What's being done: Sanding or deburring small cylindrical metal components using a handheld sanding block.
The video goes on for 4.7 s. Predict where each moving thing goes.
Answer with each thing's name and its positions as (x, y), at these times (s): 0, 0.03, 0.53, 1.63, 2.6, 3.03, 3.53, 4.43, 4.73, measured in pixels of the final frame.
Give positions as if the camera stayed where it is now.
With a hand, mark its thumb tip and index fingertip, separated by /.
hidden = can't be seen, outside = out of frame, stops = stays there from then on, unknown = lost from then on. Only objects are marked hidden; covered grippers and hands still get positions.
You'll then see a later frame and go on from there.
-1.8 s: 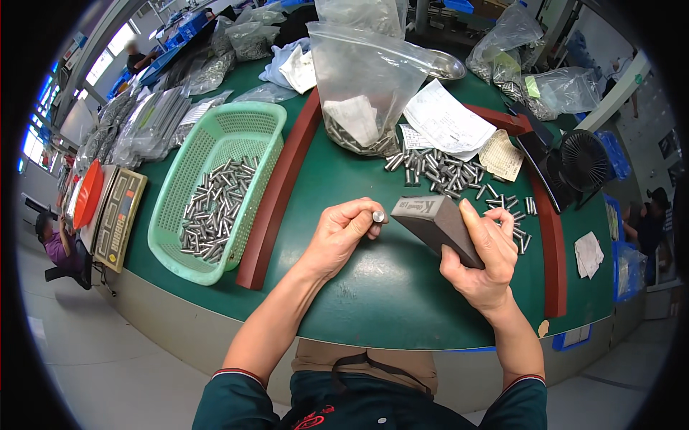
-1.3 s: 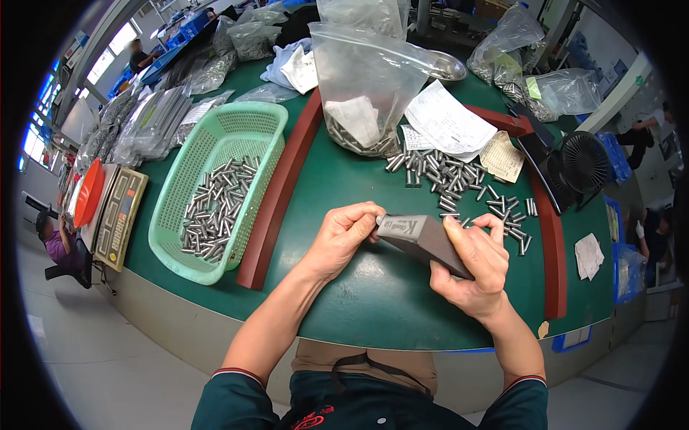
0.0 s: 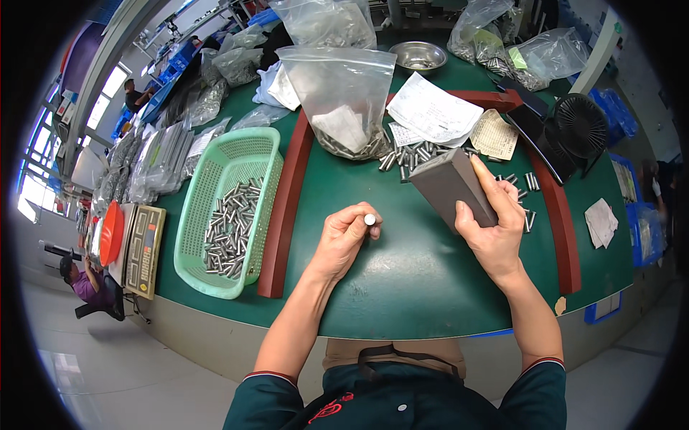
dark gray sanding block: (453, 189) (453, 191) (431, 213) (412, 234) (436, 203) (434, 200) (464, 197) (405, 234) (409, 226)
small cylindrical metal pin: (370, 219) (370, 219) (373, 220) hidden (384, 227) (372, 218) (381, 221) hidden hidden
left hand: (362, 218)/(375, 223) (362, 218)/(375, 224) (369, 221)/(373, 221) (369, 222)/(373, 219) (379, 232)/(382, 224) (372, 223)/(372, 216) (376, 226)/(379, 220) stops
right hand: (458, 208)/(468, 158) (457, 209)/(468, 158) (438, 232)/(440, 184) (431, 242)/(424, 199) (443, 223)/(439, 178) (443, 218)/(446, 168) (472, 184)/(452, 189) (420, 244)/(412, 204) (426, 239)/(424, 191)

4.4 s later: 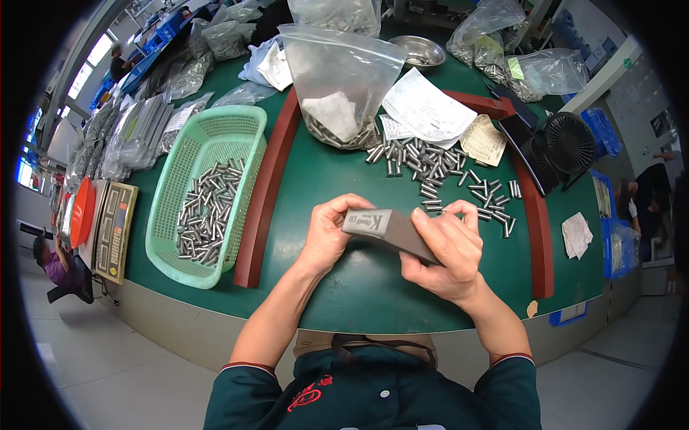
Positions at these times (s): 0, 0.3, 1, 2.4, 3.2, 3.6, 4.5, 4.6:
dark gray sanding block: (393, 232) (398, 224) (417, 205) (444, 187) (446, 191) (445, 188) (467, 191) (474, 189)
small cylindrical metal pin: hidden hidden (357, 208) (346, 199) (349, 204) (345, 203) hidden hidden
left hand: (364, 225)/(369, 210) (362, 222)/(363, 211) (351, 213)/(353, 204) (333, 196)/(350, 197) (338, 201)/(360, 196) (330, 198)/(350, 189) (349, 192)/(364, 181) (333, 194)/(347, 182)
right hand: (406, 242)/(405, 204) (412, 237)/(418, 191) (419, 228)/(428, 186) (448, 205)/(470, 161) (451, 208)/(471, 162) (450, 206)/(470, 161) (471, 206)/(485, 167) (481, 209)/(494, 169)

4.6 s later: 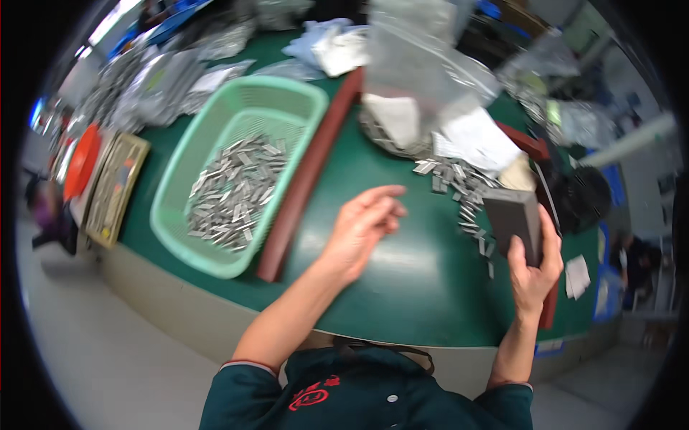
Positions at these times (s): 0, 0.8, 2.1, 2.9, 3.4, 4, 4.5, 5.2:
dark gray sanding block: (512, 224) (507, 302) (505, 298) (534, 285) (524, 238) (459, 201) (456, 201) (426, 229)
small cylindrical metal pin: hidden hidden (473, 227) (409, 219) (408, 219) (417, 231) (418, 233) hidden
left hand: (386, 201)/(397, 190) (394, 217)/(402, 207) (466, 227)/(472, 220) (400, 220)/(406, 215) (398, 220)/(410, 218) (408, 235)/(416, 231) (403, 238)/(413, 233) (401, 238)/(403, 231)
right hand: (513, 243)/(535, 210) (485, 325)/(512, 300) (490, 319)/(531, 290) (522, 305)/(560, 277) (516, 260)/(551, 222) (440, 234)/(462, 191) (435, 236)/(453, 195) (423, 249)/(444, 207)

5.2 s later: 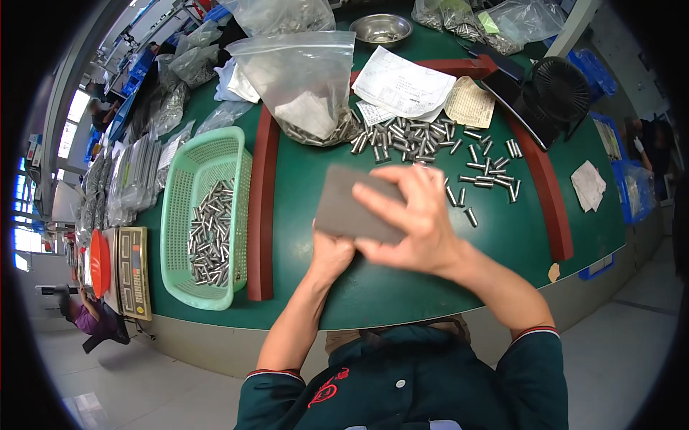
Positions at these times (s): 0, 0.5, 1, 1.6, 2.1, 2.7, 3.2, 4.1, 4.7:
dark gray sanding block: (361, 205) (360, 211) (385, 173) (362, 221) (359, 236) (373, 200) (360, 228) (369, 193) (410, 151)
left hand: (358, 220)/(359, 212) (361, 217)/(361, 208) (358, 214)/(361, 208) (363, 226)/(373, 205) (352, 219)/(359, 211) (345, 216)/(347, 207) (351, 213)/(359, 207) (365, 220)/(364, 213) (360, 212)/(365, 213)
right hand: (370, 225)/(366, 178) (375, 230)/(368, 181) (384, 211)/(387, 160) (370, 244)/(363, 196) (372, 250)/(365, 200) (379, 224)/(378, 175) (370, 247)/(363, 196) (374, 215)/(378, 168) (402, 179)/(416, 135)

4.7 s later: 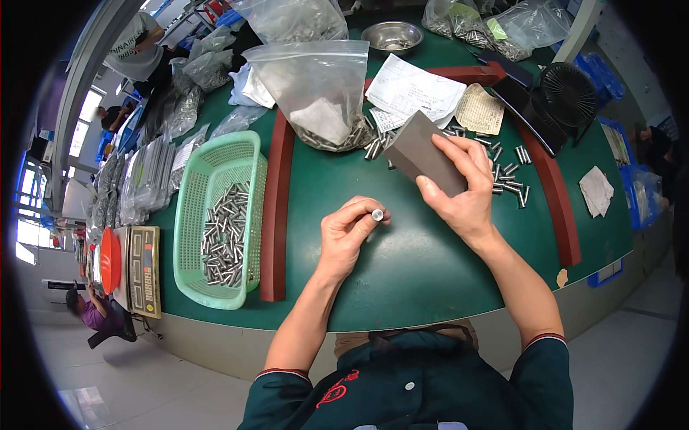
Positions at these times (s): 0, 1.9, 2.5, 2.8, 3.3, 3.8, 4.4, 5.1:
dark gray sanding block: (426, 156) (429, 159) (397, 207) (427, 172) (394, 212) (399, 201) (392, 214) (433, 167)
small cylindrical metal pin: (378, 215) (372, 206) (359, 197) (361, 201) (359, 196) (358, 199) (359, 195) (360, 203)
left hand: (377, 215)/(381, 216) (372, 217)/(367, 188) (363, 217)/(350, 188) (364, 214)/(350, 186) (364, 216)/(350, 186) (363, 217)/(348, 190) (364, 213)/(347, 185) (364, 216)/(346, 183)
right hand: (418, 184)/(432, 140) (423, 186)/(435, 144) (395, 239)/(396, 189) (422, 201)/(432, 156) (400, 233)/(402, 185) (404, 225)/(407, 176) (397, 238)/(397, 189) (428, 196)/(438, 151)

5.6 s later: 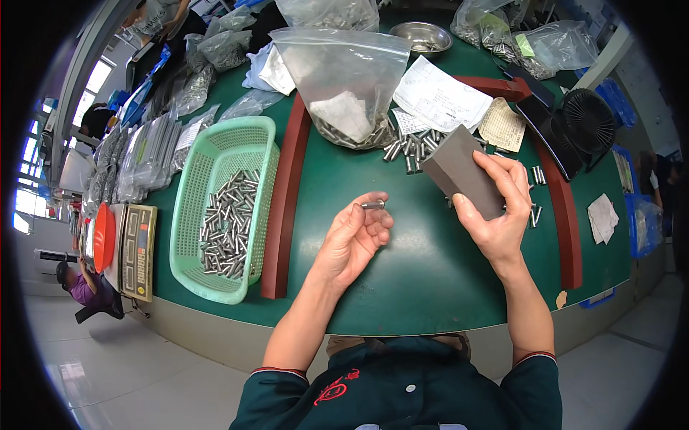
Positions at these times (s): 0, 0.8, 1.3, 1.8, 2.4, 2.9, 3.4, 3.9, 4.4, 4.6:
dark gray sanding block: (464, 174) (469, 170) (495, 158) (609, 167) (579, 155) (575, 153) (570, 151) (541, 153) (532, 152) (528, 151)
small cylindrical metal pin: hidden hidden hidden hidden hidden hidden (460, 152) (382, 186) (376, 188) (376, 189)
left hand: (348, 205)/(377, 195) (380, 215)/(387, 203) (371, 232)/(368, 213) (194, 247)/(181, 234) (417, 200)/(416, 195) (462, 175)/(453, 166) (458, 164)/(448, 161) (366, 187)/(372, 189) (361, 192)/(371, 194) (363, 193)/(375, 192)
right hand: (455, 201)/(474, 158) (460, 196)/(478, 154) (488, 184)/(509, 143) (607, 173)/(612, 152) (577, 165)/(593, 144) (563, 163)/(589, 144) (558, 163)/(584, 141) (531, 173)/(556, 140) unknown

